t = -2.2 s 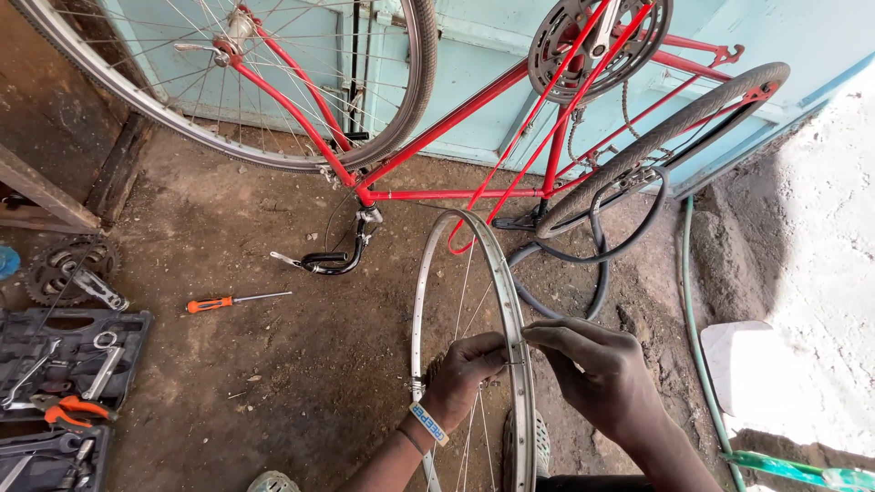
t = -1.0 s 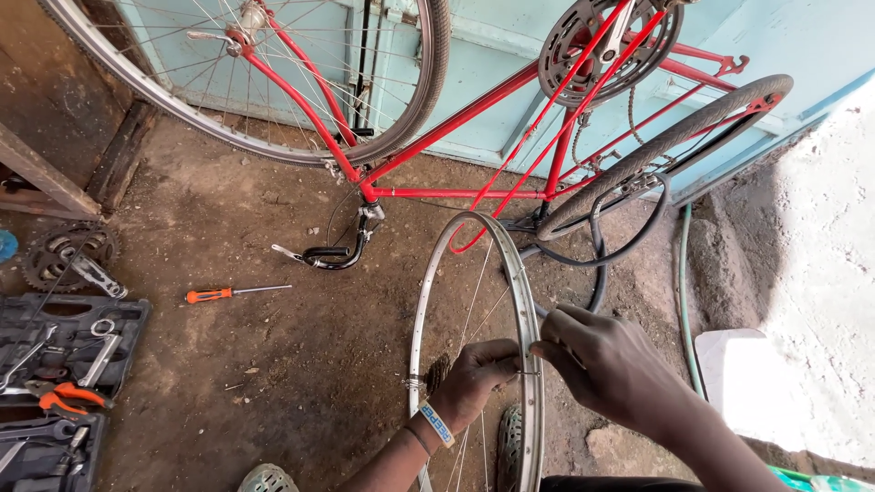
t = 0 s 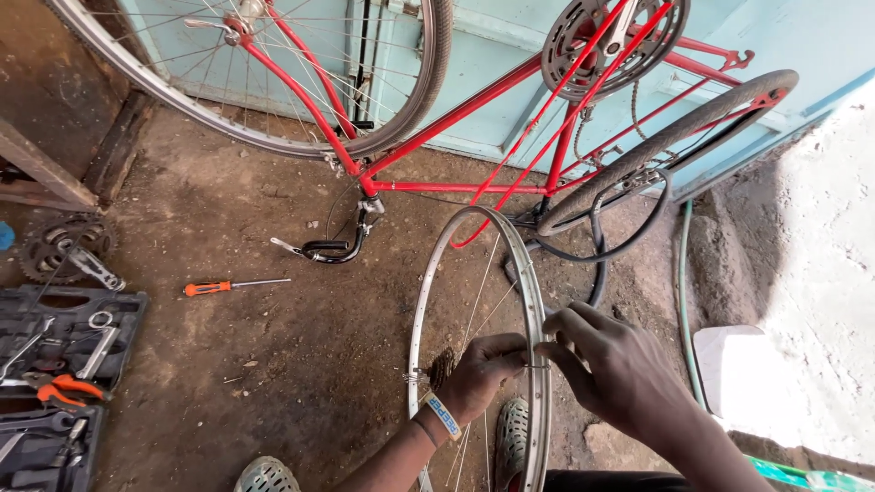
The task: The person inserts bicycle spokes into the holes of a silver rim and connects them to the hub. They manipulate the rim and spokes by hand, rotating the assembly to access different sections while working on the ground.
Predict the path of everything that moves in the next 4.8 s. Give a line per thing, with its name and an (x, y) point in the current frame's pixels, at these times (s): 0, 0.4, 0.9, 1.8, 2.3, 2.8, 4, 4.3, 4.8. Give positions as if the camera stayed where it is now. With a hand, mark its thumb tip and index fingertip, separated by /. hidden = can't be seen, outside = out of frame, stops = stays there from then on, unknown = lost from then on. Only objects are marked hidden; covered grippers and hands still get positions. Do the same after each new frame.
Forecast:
silver bicycle rim with spokes and hub: (479, 372) (480, 372) (480, 372) (479, 368) (478, 367) (479, 362) (477, 337) (481, 333) (485, 337)
left hand: (530, 356)/(530, 369) (530, 354)/(529, 369) (533, 353)/(533, 366) (527, 346)/(529, 359) (527, 345)/(526, 358) (525, 339)/(523, 355) (524, 359)/(498, 332) (525, 352)/(501, 340) (517, 370)/(537, 368)
right hand: (539, 347)/(552, 340) (550, 343)/(558, 342) (556, 338)/(550, 336) (544, 361)/(542, 351) (537, 356)/(559, 367) (567, 360)/(559, 363) (558, 336)/(550, 344) (556, 333)/(549, 341) (574, 347)/(567, 362)

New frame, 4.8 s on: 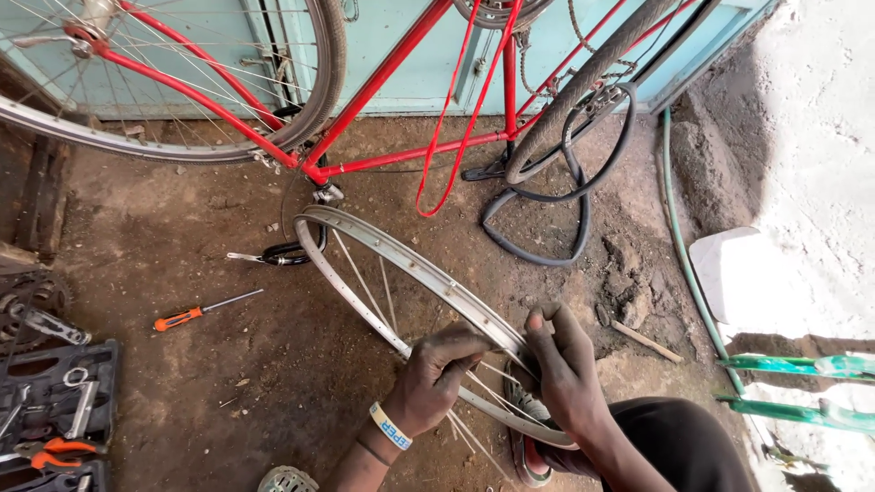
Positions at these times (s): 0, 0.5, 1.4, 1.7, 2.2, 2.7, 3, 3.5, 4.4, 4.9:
silver bicycle rim with spokes and hub: (437, 328) (425, 322) (404, 329) (394, 337) (402, 337) (419, 347) (417, 347) (405, 345) stops
left hand: (481, 354)/(501, 348) (482, 351)/(506, 356) (456, 340)/(470, 345) (465, 340)/(479, 348) (466, 345)/(478, 354) (474, 348)/(487, 348) (473, 343)/(484, 347) (466, 339)/(478, 350) (459, 337)/(470, 348) (437, 331)/(453, 344)
right hand: (532, 320)/(529, 337) (535, 312)/(533, 325) (518, 340)/(517, 334) (500, 345)/(495, 334) (489, 346)/(506, 358) (480, 350)/(526, 378) (491, 348)/(508, 361) (482, 342)/(514, 365) (466, 334)/(498, 350) (449, 337)/(474, 341)

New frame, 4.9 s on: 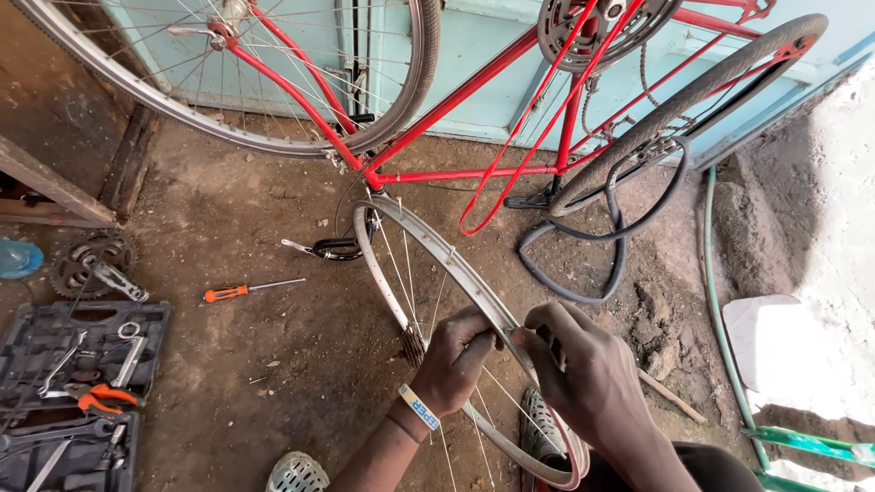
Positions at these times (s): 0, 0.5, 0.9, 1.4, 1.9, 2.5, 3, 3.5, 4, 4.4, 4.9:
silver bicycle rim with spokes and hub: (468, 342) (471, 340) (475, 339) (467, 328) (459, 325) (468, 303) (486, 299) (451, 311) (449, 316) (481, 315) (497, 320)
left hand: (495, 331)/(506, 347) (496, 328)/(498, 348) (493, 321)/(503, 328) (481, 301)/(497, 284) (463, 289)/(481, 273) (479, 342)/(472, 336) (475, 300)/(469, 303) (465, 292)/(460, 301) (468, 289)/(469, 287) (523, 290)/(529, 300) (539, 309)/(540, 320)
right hand: (513, 336)/(534, 344) (503, 322)/(542, 349) (504, 335)/(540, 361) (423, 401)/(437, 379) (439, 390)/(432, 388) (486, 369)/(487, 380) (488, 353)/(479, 345) (427, 351)/(421, 339) (429, 356)/(427, 363) (445, 363)/(447, 369) (481, 381)/(481, 385)

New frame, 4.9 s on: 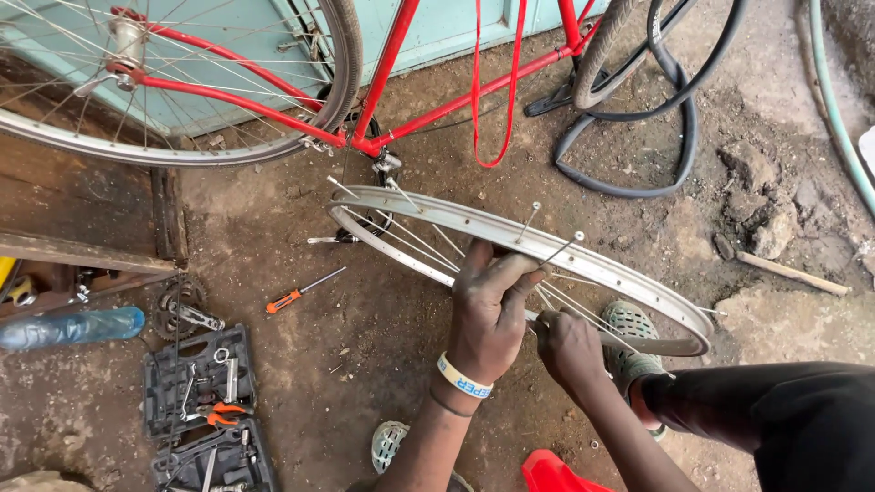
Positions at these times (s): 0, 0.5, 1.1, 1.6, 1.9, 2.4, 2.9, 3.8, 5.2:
silver bicycle rim with spokes and hub: (520, 271) (504, 280) (479, 294) (478, 286) (481, 274) (484, 271) (478, 277) (476, 283) (483, 287)
left hand: (533, 267)/(540, 280) (487, 277)/(497, 287) (437, 281)/(447, 275) (437, 268)/(444, 263) (444, 253)/(451, 255) (445, 244)/(452, 252) (434, 253)/(443, 248) (434, 256)/(444, 249) (442, 265)/(449, 272)
right hand: (534, 329)/(537, 332) (505, 345)/(510, 352) (474, 352)/(478, 362) (477, 369)/(477, 348) (472, 358)/(477, 337) (476, 335)/(477, 350) (468, 319)/(456, 321) (456, 313)/(455, 331) (460, 339)/(459, 337)

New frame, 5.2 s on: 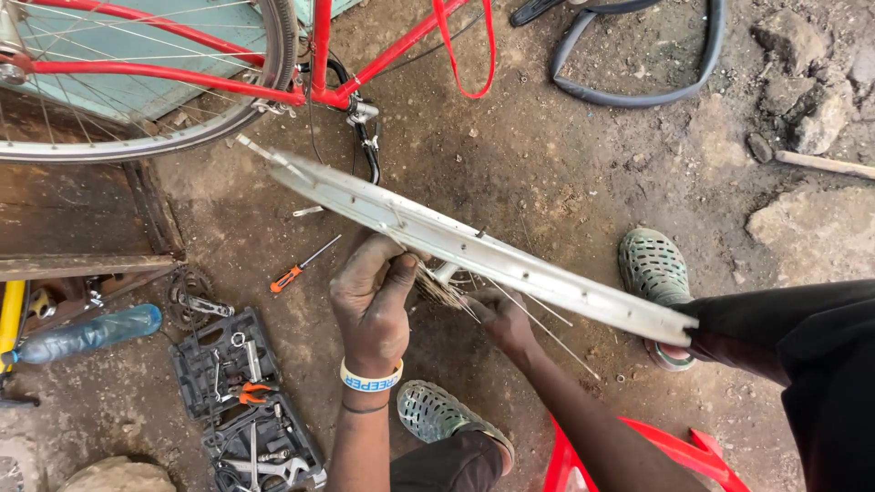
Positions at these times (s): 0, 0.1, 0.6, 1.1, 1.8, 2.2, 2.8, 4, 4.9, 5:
silver bicycle rim with spokes and hub: (476, 254) (475, 260) (465, 263) (475, 258) (467, 252) (461, 248) (464, 251) (475, 236) (433, 240) (436, 244)
left hand: (409, 252)/(419, 259) (411, 254)/(420, 254) (405, 251)/(413, 249) (407, 249)/(420, 251) (416, 238)/(425, 240) (407, 232)/(416, 231) (410, 229)/(413, 229) (403, 234)/(418, 241) (417, 233)/(431, 237) (416, 235)/(428, 239)
right hand: (464, 307)/(463, 303) (463, 303)/(466, 301) (450, 313)/(447, 302) (468, 331)/(472, 331) (461, 295)/(467, 290) (460, 286)/(455, 270) (452, 278)/(447, 296) (492, 339)/(498, 331) (485, 284)/(469, 283) (471, 284)/(457, 285)

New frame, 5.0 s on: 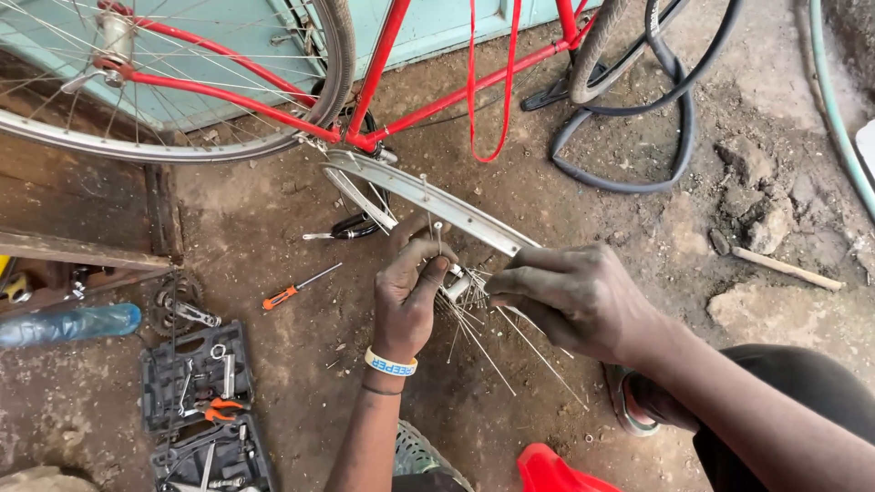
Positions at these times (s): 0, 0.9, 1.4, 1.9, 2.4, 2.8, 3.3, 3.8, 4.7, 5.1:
left hand: (445, 256)/(452, 262) (465, 275)/(493, 275) (474, 283)/(487, 301) (462, 290)/(482, 308) (457, 290)/(474, 308) (456, 291)/(474, 307) (464, 283)/(480, 308) (482, 279)/(494, 303) (489, 276)/(501, 298) (495, 282)/(507, 306)
right hand: (496, 291)/(483, 291) (488, 291)/(468, 289) (466, 333)/(467, 285) (490, 276)/(464, 274) (456, 300)/(455, 266) (454, 293)/(465, 268) (541, 221)/(531, 222) (529, 231)/(525, 227) stops

